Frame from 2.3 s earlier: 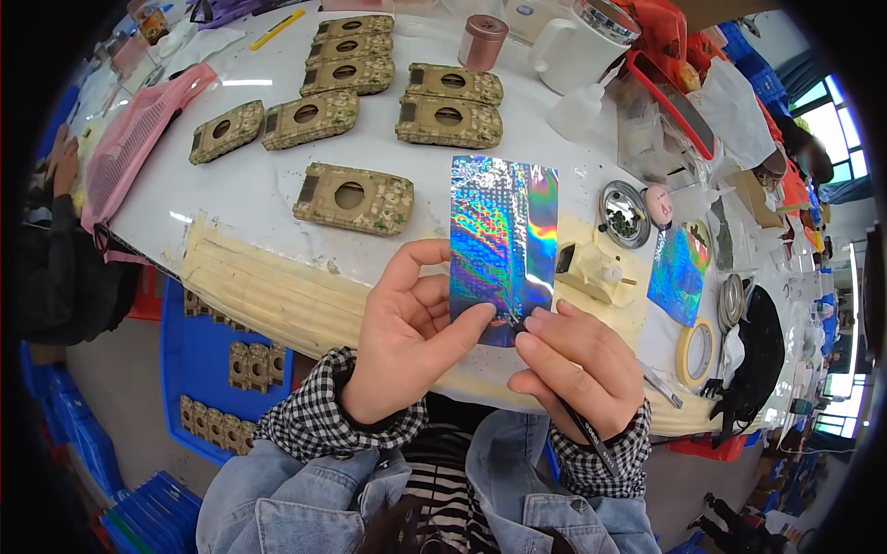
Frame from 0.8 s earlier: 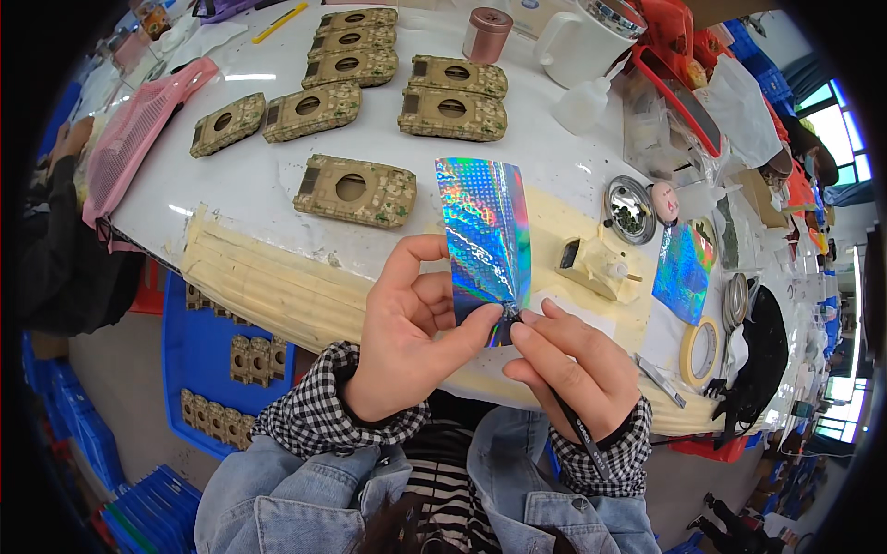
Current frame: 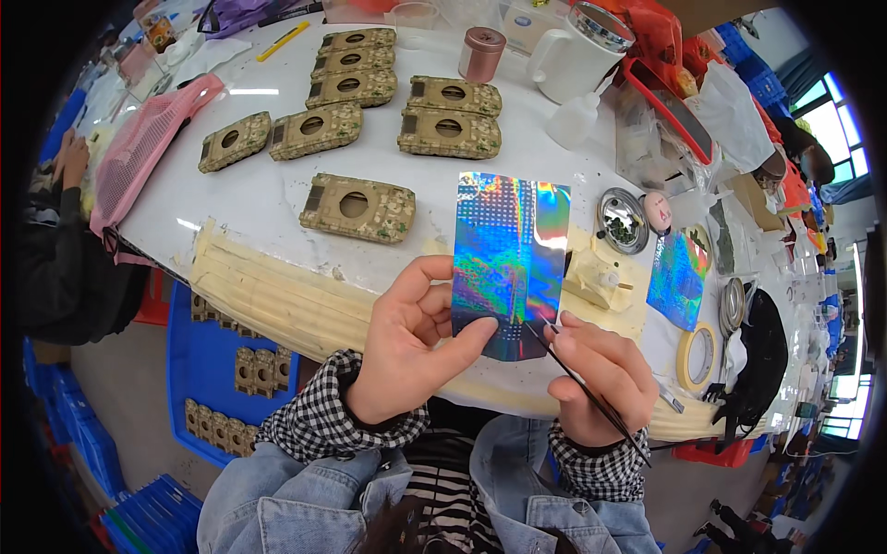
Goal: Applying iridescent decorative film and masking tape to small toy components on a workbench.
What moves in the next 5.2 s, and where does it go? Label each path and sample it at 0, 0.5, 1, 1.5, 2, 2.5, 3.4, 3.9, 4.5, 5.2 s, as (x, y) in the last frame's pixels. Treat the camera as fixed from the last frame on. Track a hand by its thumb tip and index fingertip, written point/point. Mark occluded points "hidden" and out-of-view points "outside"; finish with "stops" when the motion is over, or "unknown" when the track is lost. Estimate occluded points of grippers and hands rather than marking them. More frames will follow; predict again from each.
iridescent holographic sticker sheet: (510, 263) (514, 271) (507, 274) (503, 275) (507, 280) (513, 283) (506, 280) (502, 280) (512, 282) (509, 283)
black tweezers: (589, 392) (559, 401) (557, 397) (566, 392) (551, 404) (550, 409) (553, 401) (554, 397) (545, 416) (542, 416)
left hand: (489, 328)/(475, 268) (484, 318)/(494, 305) (480, 316)/(495, 307) (482, 318)/(495, 304) (481, 315)/(494, 307) (483, 314)/(495, 308) (486, 314)/(495, 311) stops
right hand: (530, 389)/(553, 340) (504, 380)/(516, 342) (503, 380)/(516, 339) (508, 380)/(519, 334) (502, 381)/(511, 342) (498, 388)/(511, 348) unknown

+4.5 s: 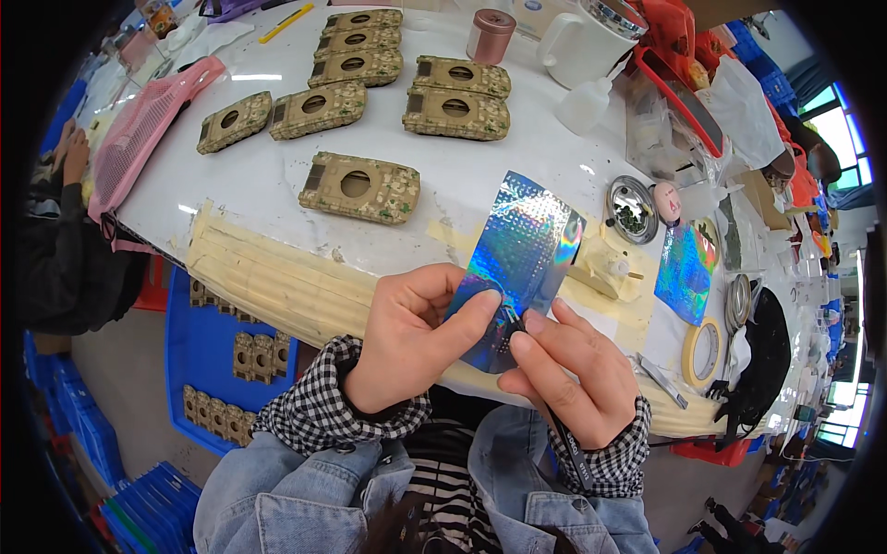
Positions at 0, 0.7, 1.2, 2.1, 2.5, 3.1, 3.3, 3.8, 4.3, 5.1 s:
iridescent holographic sticker sheet: (518, 267) (515, 268) (513, 268) (514, 270) (496, 244) (472, 227) (471, 228) (472, 225) (471, 222) (478, 225)
black tweezers: (550, 409) (547, 408) (547, 409) (546, 413) (568, 422) (547, 424) (550, 420) (545, 419) (565, 408) (551, 410)
left hand: (490, 300)/(498, 299) (490, 301)/(497, 301) (490, 302)/(496, 303) (492, 304)/(497, 304) (469, 270)/(484, 268) (444, 253)/(464, 248) (441, 253)/(466, 246) (439, 250)/(466, 238) (435, 251)/(463, 234) (449, 250)/(470, 245)
right hand: (501, 376)/(517, 335) (498, 374)/(515, 334) (497, 376)/(513, 335) (497, 374)/(512, 337) (516, 393)/(529, 358) (515, 388)/(523, 365) (516, 394)/(528, 371) (516, 401)/(532, 381) (519, 422)/(544, 380) (515, 416)/(531, 376)

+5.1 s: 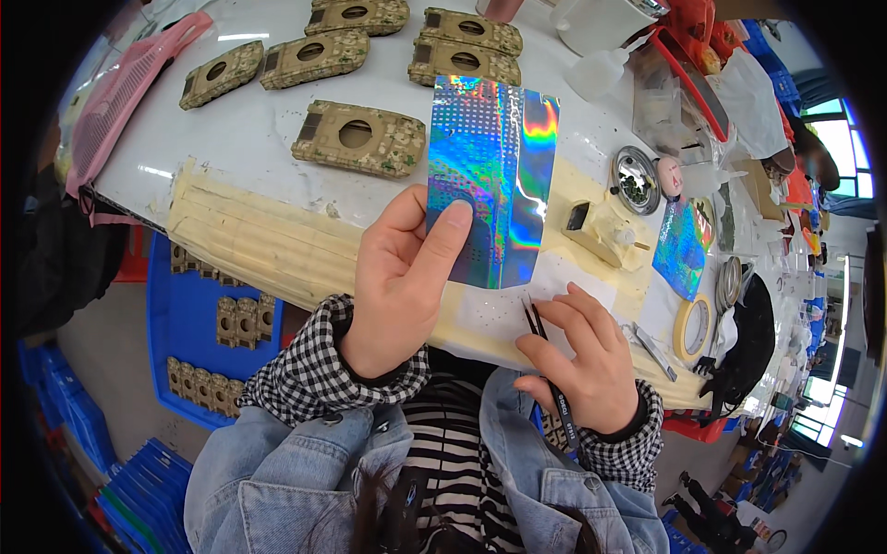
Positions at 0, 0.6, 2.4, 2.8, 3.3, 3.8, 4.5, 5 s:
iridescent holographic sticker sheet: (491, 181) (489, 182) (502, 191) (517, 205) (519, 204) (517, 207) (510, 201) (502, 203)
black tweezers: (552, 377) (558, 393) hidden (670, 432) (565, 359) (557, 356) stops
left hand: (459, 207)/(480, 202) (451, 210)/(480, 193) (474, 213)/(499, 208) (483, 234)/(488, 202) (488, 240)/(487, 209) (497, 256)/(481, 201) (497, 257)/(473, 196) (498, 262)/(473, 206)
right hand: (515, 382)/(533, 341) (533, 379)/(541, 355) unknown

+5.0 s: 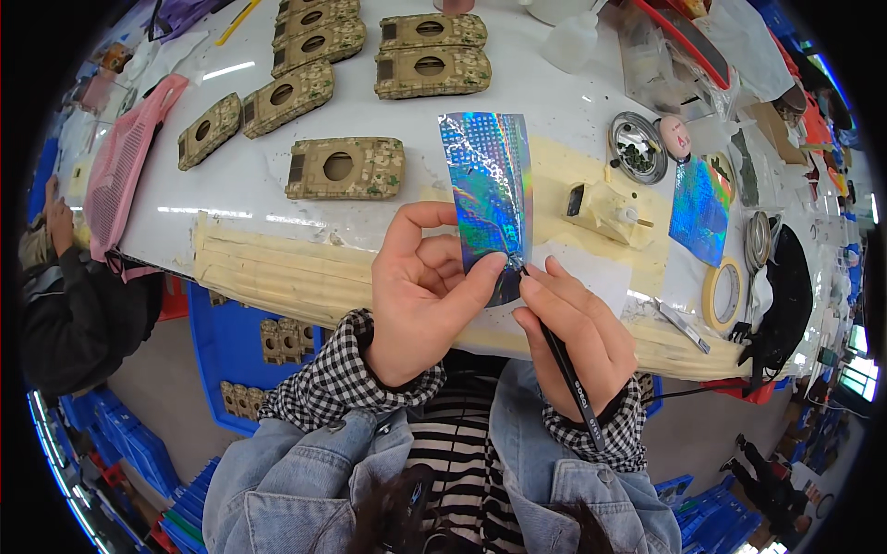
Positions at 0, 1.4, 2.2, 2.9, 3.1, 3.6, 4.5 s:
iridescent holographic sticker sheet: (489, 204) hidden (493, 201) (489, 200) (453, 172) (454, 173) (497, 191)
black tweezers: (559, 353) (549, 364) (559, 361) (572, 364) (548, 382) (523, 374) (569, 372)
right hand: (513, 307)/(529, 280) (503, 324)/(513, 290) (511, 319)/(518, 289) (520, 329)/(528, 298) (511, 344)/(516, 316) (502, 341)/(504, 315) (514, 338)/(530, 299)

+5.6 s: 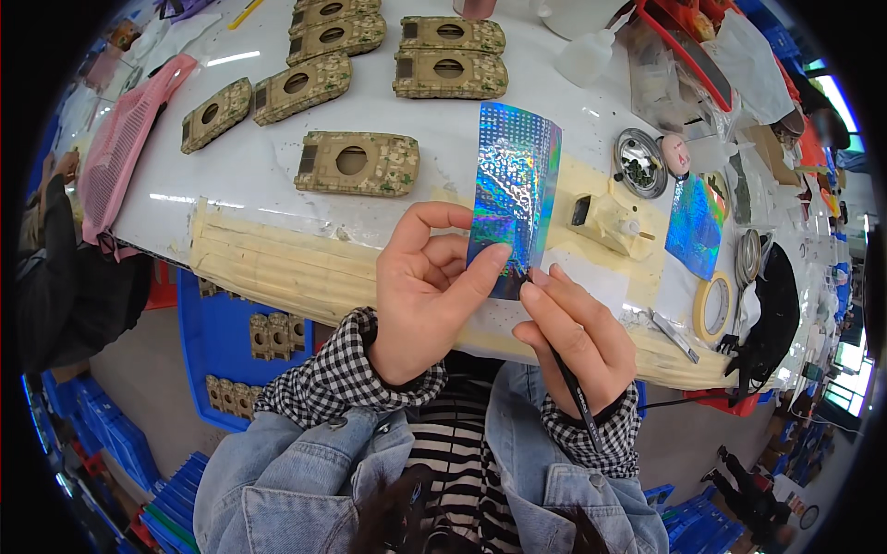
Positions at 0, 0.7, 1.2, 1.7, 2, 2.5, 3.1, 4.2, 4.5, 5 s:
iridescent holographic sticker sheet: (511, 198) (507, 200) (506, 199) (506, 200) (506, 200) (509, 203) (468, 173) (490, 186) (502, 191) (497, 190)
black tweezers: (563, 366) (551, 369) (550, 370) (550, 370) (552, 370) (570, 363) (553, 372) (582, 377) (564, 360) (560, 353)
right hand: (512, 328)/(526, 288) (509, 327)/(521, 288) (507, 329)/(520, 288) (505, 327)/(519, 289) (508, 327)/(519, 291) (522, 325)/(534, 287) (520, 335)/(530, 302) (528, 355)/(555, 310) (509, 327)/(525, 282) (508, 319)/(522, 277)

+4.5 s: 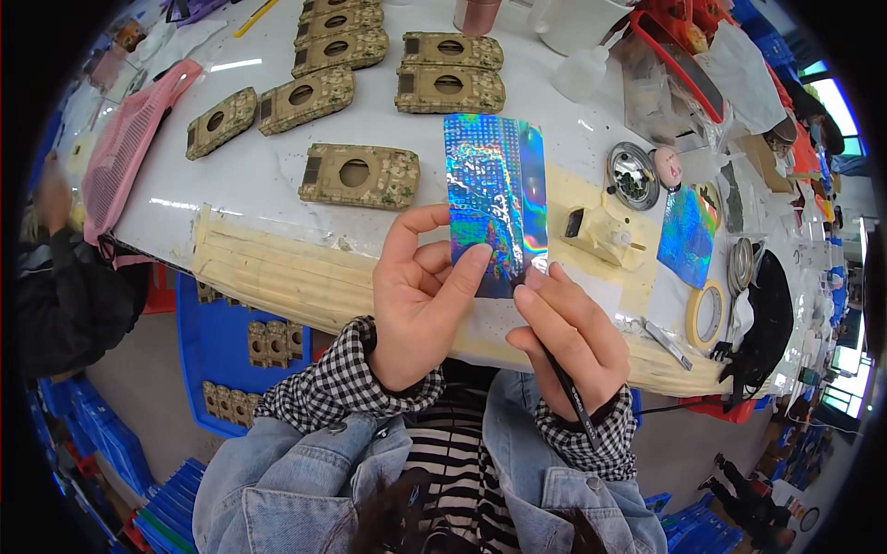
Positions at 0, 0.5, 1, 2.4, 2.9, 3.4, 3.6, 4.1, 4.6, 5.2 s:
iridescent holographic sticker sheet: (498, 205) (493, 204) (484, 205) (485, 210) (488, 213) (458, 187) (458, 188) (461, 190) (459, 190) (472, 198)
black tweezers: (557, 366) (553, 360) (556, 356) (551, 366) (569, 361) (542, 360) (536, 366) (575, 360) (530, 363) (595, 359)
left hand: (479, 252)/(455, 209) (480, 257)/(454, 210) (485, 261)/(454, 218) (483, 259)/(456, 218) (479, 256)/(452, 215) (441, 243)/(418, 197) (442, 243)/(419, 197) (448, 241)/(426, 197) (446, 242)/(424, 198) (461, 244)/(436, 204)
right hand: (504, 335)/(519, 291) (503, 327)/(516, 287) (506, 324)/(518, 282) (502, 335)/(513, 295) (521, 333)/(530, 294) (516, 330)/(522, 303) (511, 332)/(520, 312) (527, 335)/(547, 314) (516, 342)/(522, 322) (543, 346)/(567, 289)

